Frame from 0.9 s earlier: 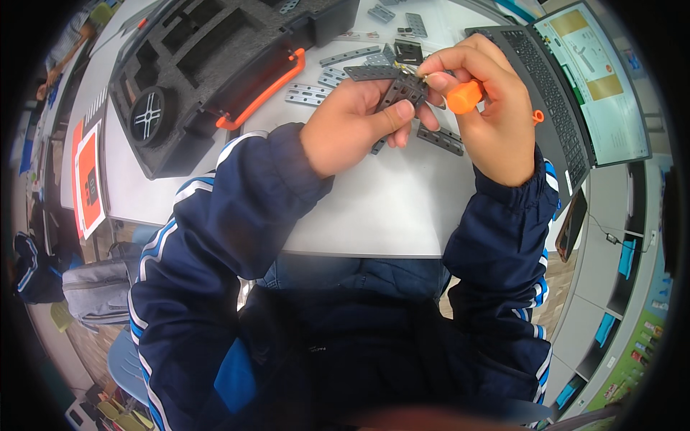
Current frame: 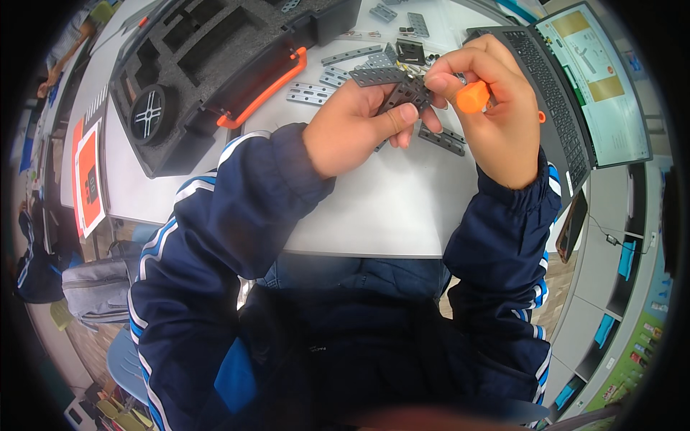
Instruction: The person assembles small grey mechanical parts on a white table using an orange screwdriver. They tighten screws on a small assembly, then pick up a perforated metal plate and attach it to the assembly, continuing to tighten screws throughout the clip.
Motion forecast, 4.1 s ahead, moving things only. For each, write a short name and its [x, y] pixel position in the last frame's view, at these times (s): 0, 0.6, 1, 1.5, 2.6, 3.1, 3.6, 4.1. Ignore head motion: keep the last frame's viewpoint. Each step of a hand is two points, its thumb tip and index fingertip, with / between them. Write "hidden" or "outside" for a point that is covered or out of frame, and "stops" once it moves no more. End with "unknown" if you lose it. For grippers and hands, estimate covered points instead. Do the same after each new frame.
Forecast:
orange screwdriver: [473, 96] [470, 93] [460, 91] [466, 96] [479, 109] [483, 114] [496, 115] [498, 110]
left hand: [425, 109]/[430, 117] [425, 106]/[433, 115] [424, 108]/[427, 115] [424, 109]/[428, 118] [417, 113]/[435, 109] [415, 114]/[435, 106] stops
right hand: [436, 82]/[432, 76] [447, 80]/[436, 76] [446, 80]/[434, 70] [443, 82]/[437, 75] [442, 83]/[435, 72] [434, 83]/[430, 60] [443, 83]/[438, 62] [440, 81]/[443, 59]

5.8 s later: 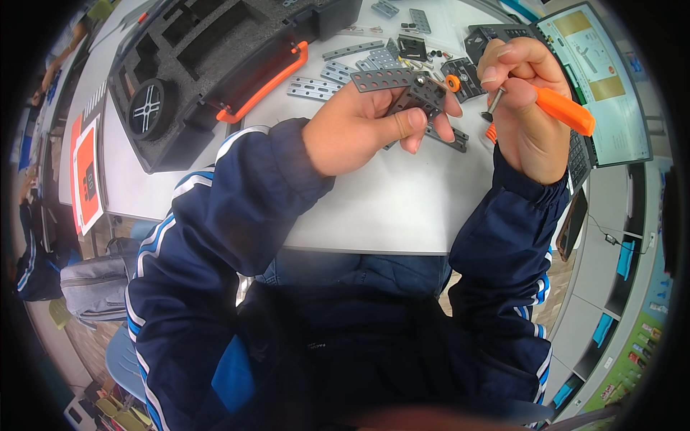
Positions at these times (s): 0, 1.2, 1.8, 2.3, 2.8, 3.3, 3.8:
orange screwdriver: [553, 105] [478, 58] [447, 46] [502, 40] [539, 96] [528, 65] [500, 180]
silver screw: [495, 101] hidden hidden hidden [461, 77] hidden hidden
right hand: [521, 92]/[499, 54] [460, 47]/[462, 43] [455, 56]/[462, 51] [480, 45]/[481, 48] [474, 74]/[474, 62] [490, 41]/[481, 40] [486, 169]/[493, 156]

